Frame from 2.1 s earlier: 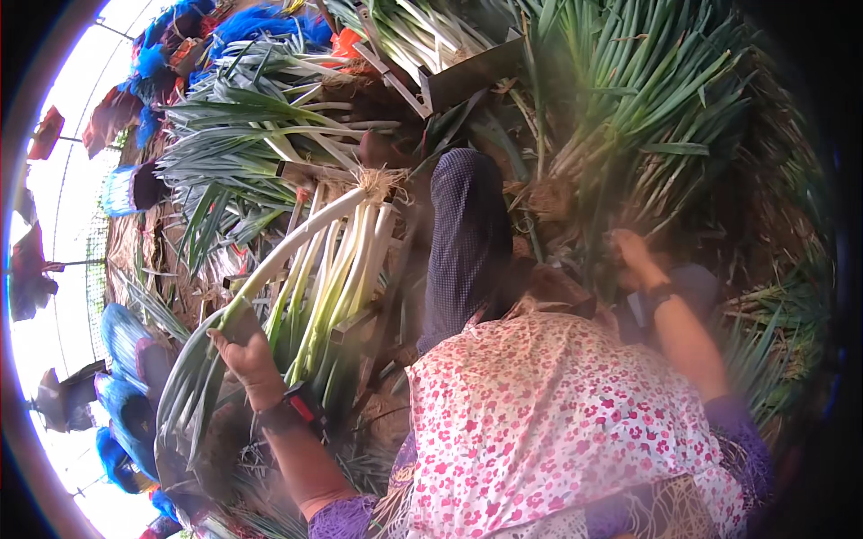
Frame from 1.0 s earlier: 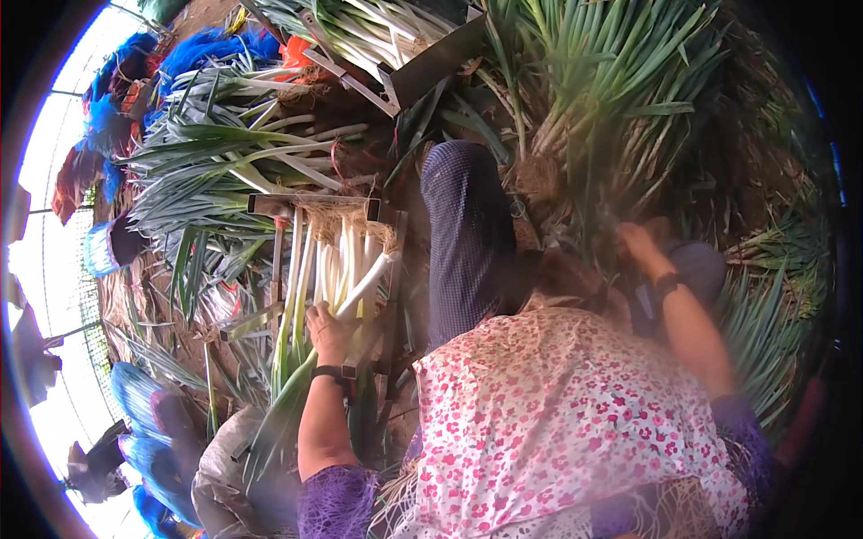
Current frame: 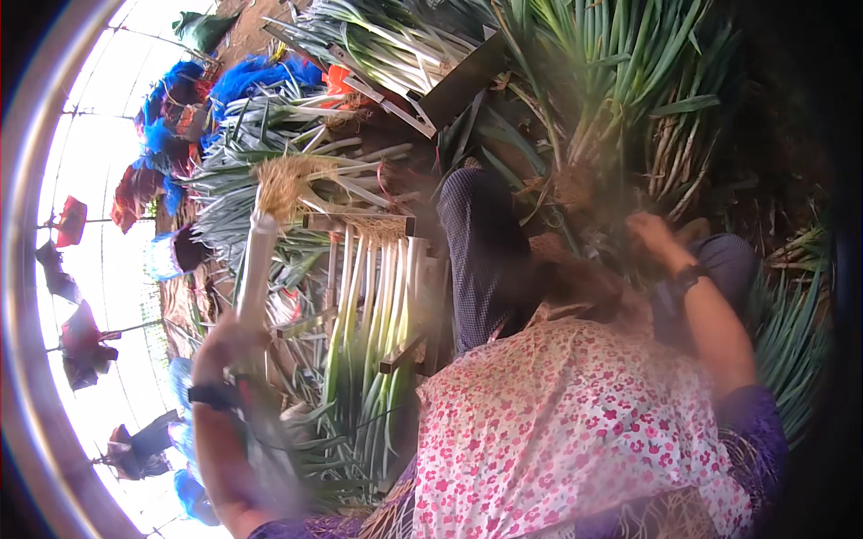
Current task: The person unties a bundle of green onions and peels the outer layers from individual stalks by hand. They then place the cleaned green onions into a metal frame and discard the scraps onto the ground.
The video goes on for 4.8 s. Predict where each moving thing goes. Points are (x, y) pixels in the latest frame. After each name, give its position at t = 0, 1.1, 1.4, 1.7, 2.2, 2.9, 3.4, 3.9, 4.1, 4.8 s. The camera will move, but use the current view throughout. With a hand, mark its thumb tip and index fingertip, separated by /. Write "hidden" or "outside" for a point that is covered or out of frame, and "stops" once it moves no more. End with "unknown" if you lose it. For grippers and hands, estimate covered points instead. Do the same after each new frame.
peeled green onion with long white stalk: (248, 323) (349, 149) (349, 160) (349, 160) (349, 160) (349, 160) hidden hidden hidden hidden
peeled green onion with bushy roots: hidden hidden hidden hidden (377, 332) (278, 184) (326, 163) stops
slender green onion: hidden hidden hidden hidden hidden hidden hidden (626, 98) (605, 106) (639, 99)
left hand: (262, 339)/(258, 324) (313, 219)/(308, 209) (378, 341)/(370, 336) (413, 345)/(392, 331) (395, 356)/(374, 343) (250, 202)/(266, 167) (482, 106)/(488, 111) (528, 56)/(532, 54) (528, 45)/(533, 50) (607, 74)/(622, 77)
right hand: (629, 222)/(627, 224) (659, 253)/(658, 258) (649, 243)/(650, 249) (647, 239)/(647, 243) (640, 236)/(640, 239) (646, 235)/(644, 239) (627, 241)/(624, 243) (620, 204)/(619, 208) (600, 149)/(601, 153) (619, 143)/(614, 136)

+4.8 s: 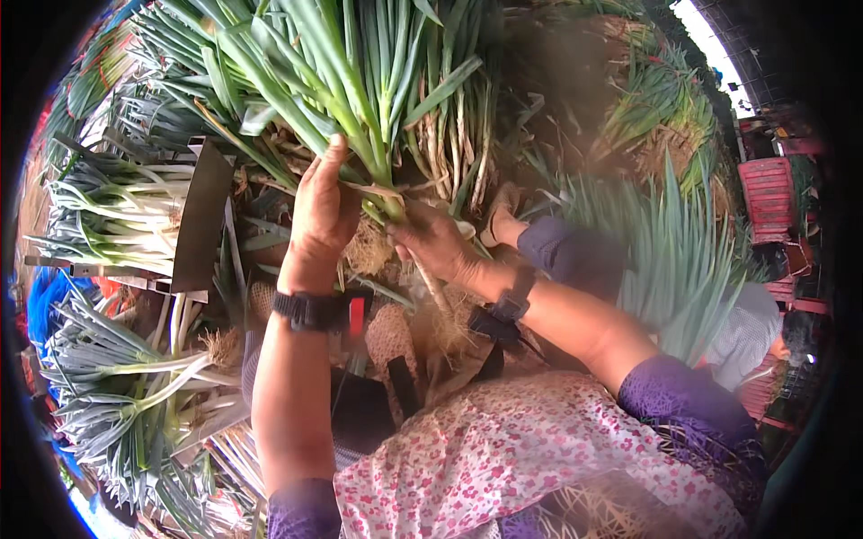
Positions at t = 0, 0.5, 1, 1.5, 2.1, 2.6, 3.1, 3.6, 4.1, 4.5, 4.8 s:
slender green onion: (387, 195) (394, 189) (342, 185) (346, 201) (195, 223) (267, 192) (310, 186) (295, 187) (261, 199) (279, 198) (277, 206)
left hand: (333, 142)/(354, 128) (357, 160)/(365, 145) (334, 151)/(330, 133) (316, 160)/(328, 148) (167, 185)/(166, 186) (223, 167)/(252, 144) (282, 166)/(307, 145) (275, 158)/(278, 153) (197, 167)/(218, 160) (219, 155)/(257, 159) (217, 158)/(285, 141)
right hand: (386, 221)/(377, 207) (395, 183)/(376, 178) (486, 239)/(499, 220) (378, 201)/(363, 198) (528, 303)/(529, 297) (383, 283)/(379, 262) (340, 216)/(337, 183) (372, 281)/(373, 274) (434, 266)/(440, 262) (311, 224)/(308, 213) (319, 209)/(315, 209)

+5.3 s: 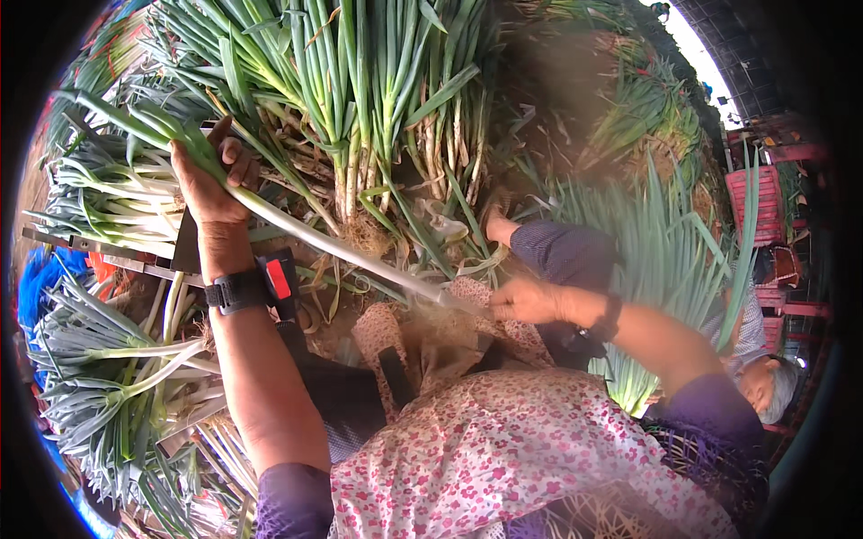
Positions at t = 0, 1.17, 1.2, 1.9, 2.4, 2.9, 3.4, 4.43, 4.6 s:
slender green onion: (232, 189) (141, 17) (119, 55) (113, 196) stops
leafy green onion with curved root end: hidden hidden hidden hidden hidden hidden (224, 91) (337, 142) (323, 160)
left hand: (172, 143)/(231, 115) (277, 136)/(298, 129) (277, 135)/(298, 128) (309, 136)/(316, 122) (308, 113)/(318, 105) (287, 95)/(295, 93) (355, 131)/(367, 132) (460, 243)/(456, 270) (439, 237)/(443, 262)

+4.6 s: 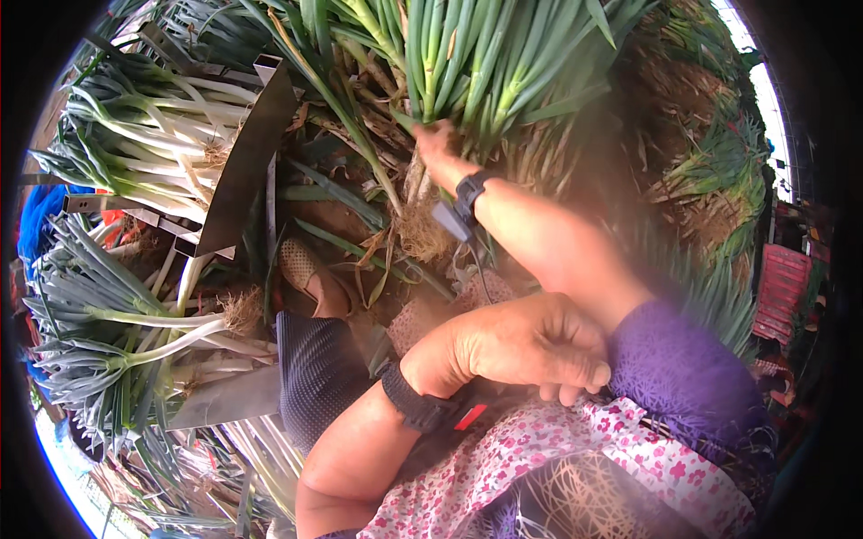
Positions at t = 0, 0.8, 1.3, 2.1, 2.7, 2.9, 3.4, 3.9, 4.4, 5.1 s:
leafy green onion with curved root end: (427, 121) (466, 144) (444, 164) (554, 205) (504, 202) (515, 198) (558, 229) (549, 222) (554, 222) (378, 171)
outer onion leaf with dry yellow tip: hidden hidden hidden outside (691, 195) (614, 220) hidden hidden hidden hidden
left hand: (620, 385)/(601, 393) (453, 130)/(441, 117) (410, 91)/(442, 94) (504, 120)/(561, 127) (490, 123)/(481, 113) (491, 110)/(486, 103) (566, 177)/(564, 146) (500, 132)/(537, 120) (498, 118)/(491, 97) (270, 67)/(306, 61)
right hand: (422, 122)/(432, 128) (463, 175)/(463, 160) (542, 309)/(546, 302) (541, 207)/(529, 178) (525, 259)/(536, 264) (553, 301)/(560, 295) (538, 215)/(514, 198) (533, 219)/(534, 196) (570, 256)/(571, 246) (558, 369)/(558, 366)

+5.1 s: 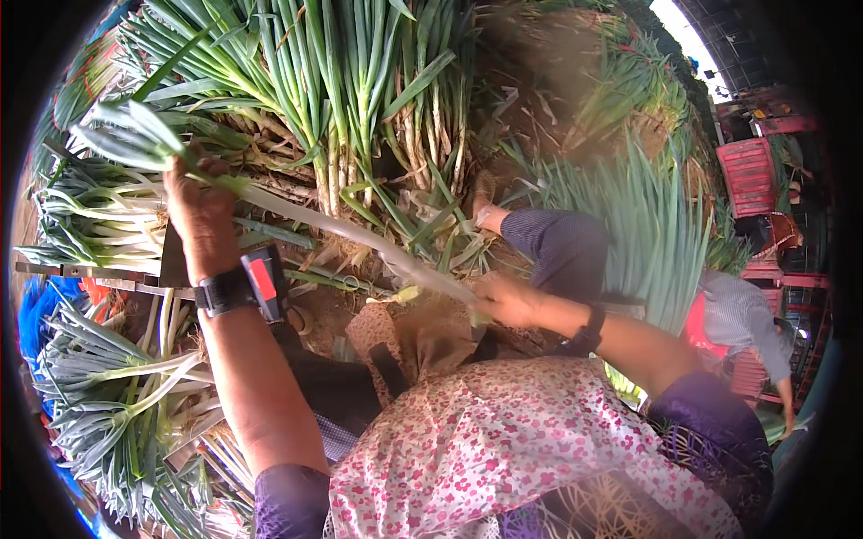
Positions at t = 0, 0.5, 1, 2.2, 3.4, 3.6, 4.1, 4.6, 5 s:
leafy green onion with curved root end: (222, 182) (195, 178) (193, 178) (199, 180) (82, 240) (104, 228) stops
left hand: (168, 153)/(186, 143) (152, 157)/(167, 146) (150, 160)/(168, 147) (140, 159)/(159, 152) (322, 153)/(343, 132) (339, 163)/(346, 150) (259, 174)/(270, 158) (281, 132)/(292, 122) (291, 140)/(300, 132)
right hand: (479, 310)/(484, 311) (427, 207)/(383, 213) (415, 213)/(395, 222) (451, 229)/(445, 245) (123, 229)/(123, 220) (168, 230)/(169, 229) (154, 223)/(142, 202) (152, 194)/(147, 189) (164, 211)/(162, 205)

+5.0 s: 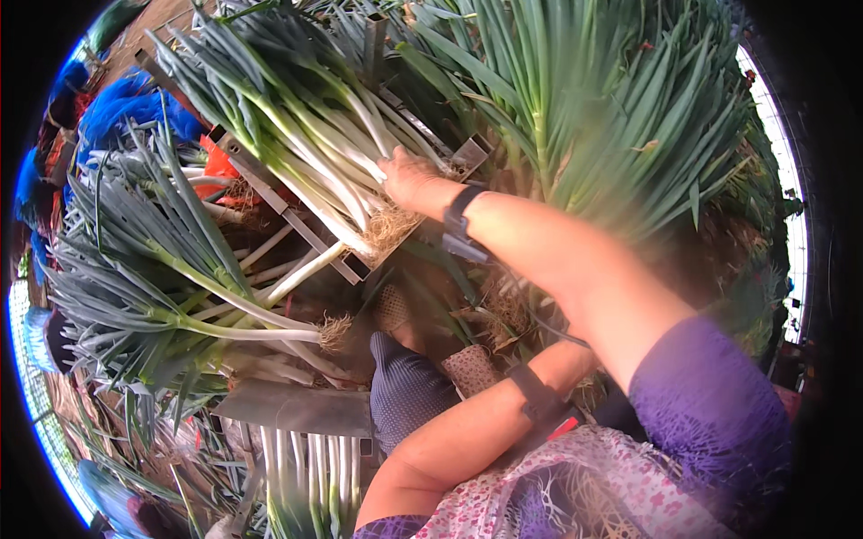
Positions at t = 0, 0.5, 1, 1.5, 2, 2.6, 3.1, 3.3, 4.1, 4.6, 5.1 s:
thick green onion with broad leaves: hidden (624, 254) (585, 265) (618, 342) (612, 355) (644, 350) (635, 367) (630, 350) (585, 325) (631, 351) (622, 359)
left hand: (598, 276)/(599, 266) (625, 403)/(622, 405) (609, 390)/(601, 387) (645, 317)/(634, 307) (637, 335)/(634, 321) (654, 317)/(650, 275) (652, 316)/(649, 293) (643, 303)/(636, 284) (587, 236)/(589, 249) (630, 266)/(655, 259) (635, 266)/(634, 251)
right hand: (384, 170)/(381, 159) (622, 205)/(615, 193) (570, 264)/(572, 266) (599, 345)/(592, 329) (579, 369)/(569, 362) (604, 357)/(636, 330) (613, 363)/(626, 340) (605, 354)/(617, 339) (569, 419)/(571, 418) (597, 357)/(607, 338) (597, 361)/(610, 352)

